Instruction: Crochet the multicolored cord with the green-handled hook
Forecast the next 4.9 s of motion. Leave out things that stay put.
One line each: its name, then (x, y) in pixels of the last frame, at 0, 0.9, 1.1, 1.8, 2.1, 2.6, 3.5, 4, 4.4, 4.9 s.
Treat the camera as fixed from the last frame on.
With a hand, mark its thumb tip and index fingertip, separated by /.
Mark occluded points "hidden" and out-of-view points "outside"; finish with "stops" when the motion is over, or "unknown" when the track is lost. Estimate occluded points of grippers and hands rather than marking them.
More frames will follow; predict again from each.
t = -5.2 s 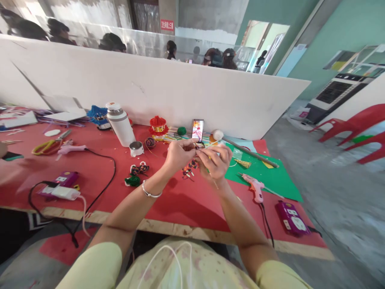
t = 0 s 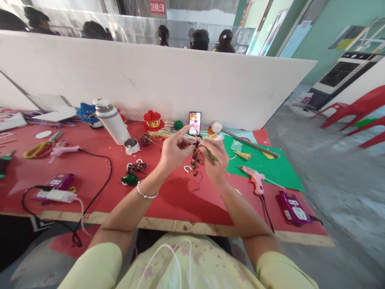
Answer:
green-handled crochet hook: (212, 156) (216, 146) (207, 148) (216, 148) (212, 150) (216, 149) (206, 156) (210, 154) (215, 152) (219, 153)
multicolored crocheted cord: (196, 159) (188, 157) (188, 157) (190, 166) (194, 164) (193, 166) (190, 162) (189, 165) (181, 161) (179, 167)
left hand: (196, 149)/(193, 127) (189, 146)/(190, 132) (192, 144)/(191, 131) (194, 152)/(195, 144) (193, 148)/(193, 139) (191, 150)/(192, 128) (191, 143)/(179, 118) (185, 149)/(187, 127) (182, 151)/(189, 129) (182, 153)/(193, 136)
right hand: (200, 148)/(198, 144) (202, 146)/(197, 146) (195, 152)/(191, 147) (208, 146)/(202, 147) (204, 146)/(200, 145) (205, 147)/(200, 148) (195, 148)/(193, 142) (197, 153)/(194, 147) (201, 155)/(198, 149) (205, 156)/(201, 152)

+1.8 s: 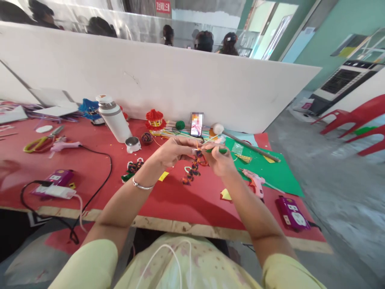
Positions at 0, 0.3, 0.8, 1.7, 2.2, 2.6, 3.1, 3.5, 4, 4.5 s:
green-handled crochet hook: (221, 150) (216, 151) (220, 151) (210, 158) (215, 155) (219, 154) (224, 155) (225, 156) (224, 156) (219, 157)
multicolored crocheted cord: (194, 167) (197, 165) (196, 167) (193, 162) (192, 166) (185, 162) (182, 167) (183, 171) (185, 170) (194, 164)
left hand: (198, 153)/(199, 145) (197, 149)/(197, 140) (195, 151)/(197, 129) (195, 144)/(184, 118) (190, 149)/(191, 128) (186, 151)/(193, 130) (186, 153)/(197, 137) (185, 153)/(199, 138) (186, 154)/(198, 138) (192, 155)/(196, 126)
right hand: (213, 147)/(206, 148) (209, 147)/(204, 146) (209, 149)/(204, 150) (199, 149)/(197, 143) (201, 154)/(199, 148) (206, 157)/(203, 150) (210, 158)/(206, 153) (209, 160)/(206, 155) (208, 157)/(204, 153) (207, 154)/(203, 150)

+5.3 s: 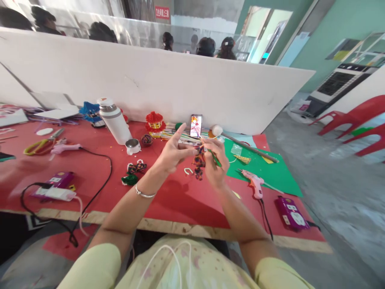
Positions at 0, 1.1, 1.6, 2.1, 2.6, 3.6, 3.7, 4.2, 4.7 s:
green-handled crochet hook: (215, 158) (211, 170) (222, 151) (215, 160) (222, 157) (216, 159) (221, 157) (226, 156) (213, 153)
multicolored crocheted cord: (199, 163) (190, 164) (187, 167) (197, 158) (188, 169) (198, 158) (191, 166) (187, 164) (192, 172)
left hand: (199, 152)/(184, 124) (194, 150)/(192, 129) (193, 156)/(197, 130) (197, 151)/(196, 129) (188, 157)/(197, 135) (198, 151)/(198, 129) (192, 155)/(199, 136) (187, 154)/(200, 140) (199, 156)/(204, 149)
right hand: (205, 153)/(202, 145) (197, 162)/(195, 157) (216, 150)/(205, 154) (202, 155)/(199, 148) (209, 161)/(203, 154) (203, 154)/(201, 147) (205, 157)/(202, 150) (210, 161)/(205, 153) (219, 148)/(207, 152)

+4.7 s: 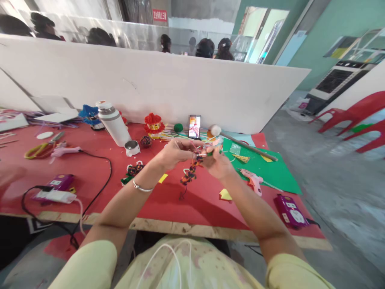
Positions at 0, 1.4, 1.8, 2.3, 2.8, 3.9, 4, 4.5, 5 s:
green-handled crochet hook: (211, 153) (214, 170) (220, 154) (213, 159) (205, 160) (224, 153) (224, 153) (208, 158) (216, 156)
multicolored crocheted cord: (190, 172) (198, 163) (182, 168) (193, 168) (194, 166) (181, 165) (180, 168) (194, 156) (183, 167)
left hand: (196, 156)/(202, 149) (198, 149)/(199, 140) (192, 155)/(196, 149) (196, 149)/(197, 138) (196, 147)/(193, 127) (186, 154)/(197, 143) (188, 154)/(198, 143) (195, 149)/(196, 136) (186, 153)/(195, 143)
right hand: (216, 147)/(204, 152) (200, 155)/(196, 155) (204, 153)/(202, 154) (201, 152)/(198, 149) (194, 152)/(193, 147) (209, 156)/(204, 153) (209, 155)/(204, 154) (199, 152)/(197, 146) (201, 158)/(198, 151)

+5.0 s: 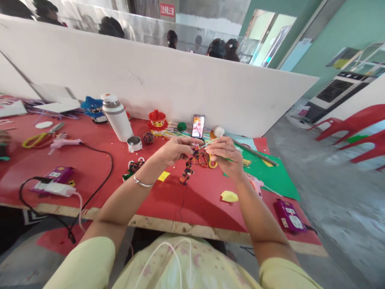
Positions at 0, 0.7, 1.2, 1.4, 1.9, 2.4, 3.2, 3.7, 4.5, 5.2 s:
green-handled crochet hook: (224, 158) (229, 160) (221, 161) (218, 160) (212, 162) (225, 161) (228, 158) (227, 165) (227, 162) (218, 160)
multicolored crocheted cord: (189, 167) (187, 164) (195, 169) (199, 161) (196, 168) (181, 170) (185, 167) (178, 171) (184, 169) (195, 162)
left hand: (193, 153)/(202, 143) (193, 156)/(203, 147) (200, 153)/(205, 135) (199, 152)/(200, 127) (198, 151)/(197, 123) (190, 153)/(199, 139) (189, 154)/(200, 144) (190, 153)/(201, 147) (196, 156)/(203, 147) (203, 144)/(201, 136)
right hand: (208, 159)/(206, 152) (213, 160)/(210, 156) (211, 154)/(206, 151) (208, 152)/(204, 149) (200, 153)/(199, 147) (207, 160)/(205, 153) (211, 159)/(208, 154) (208, 167)/(204, 161) (210, 164)/(206, 159) (208, 152)/(205, 146)

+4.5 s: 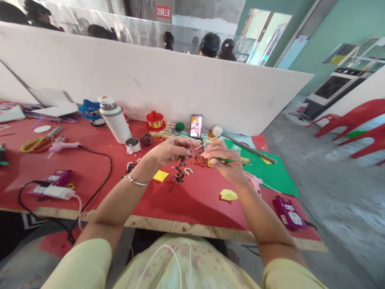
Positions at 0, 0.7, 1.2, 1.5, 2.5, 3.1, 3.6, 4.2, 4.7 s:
green-handled crochet hook: (223, 160) (214, 159) (218, 147) (216, 146) (205, 117) (209, 118) (210, 118) (212, 120) (216, 131)
multicolored crocheted cord: (180, 169) (192, 161) (188, 161) (187, 161) (195, 136) (198, 135) (200, 135) (200, 136) (198, 145)
left hand: (192, 155)/(199, 146) (199, 144)/(197, 135) (196, 148)/(196, 138) (195, 147)/(196, 137) (195, 122)/(191, 120) (196, 121)/(193, 121) (199, 122)/(195, 124) (199, 122)/(196, 122) (200, 125)/(197, 125)
right hand: (206, 163)/(202, 158) (204, 151)/(201, 145) (209, 143)/(202, 142) (207, 142)/(201, 141) (196, 126)/(193, 127) (201, 123)/(198, 127) (202, 122)/(200, 129) (201, 122)/(198, 129) (202, 127)/(199, 129)

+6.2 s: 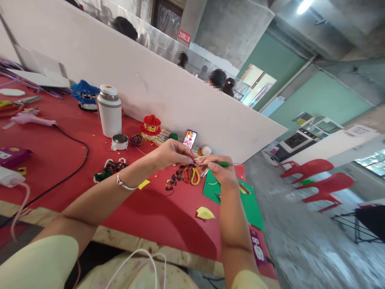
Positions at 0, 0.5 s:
green-handled crochet hook: (221, 164) (201, 159)
multicolored crocheted cord: (177, 176) (182, 167)
left hand: (194, 163)/(195, 158) (191, 151)/(192, 149)
right hand: (208, 164)/(204, 164) (194, 168)/(190, 158)

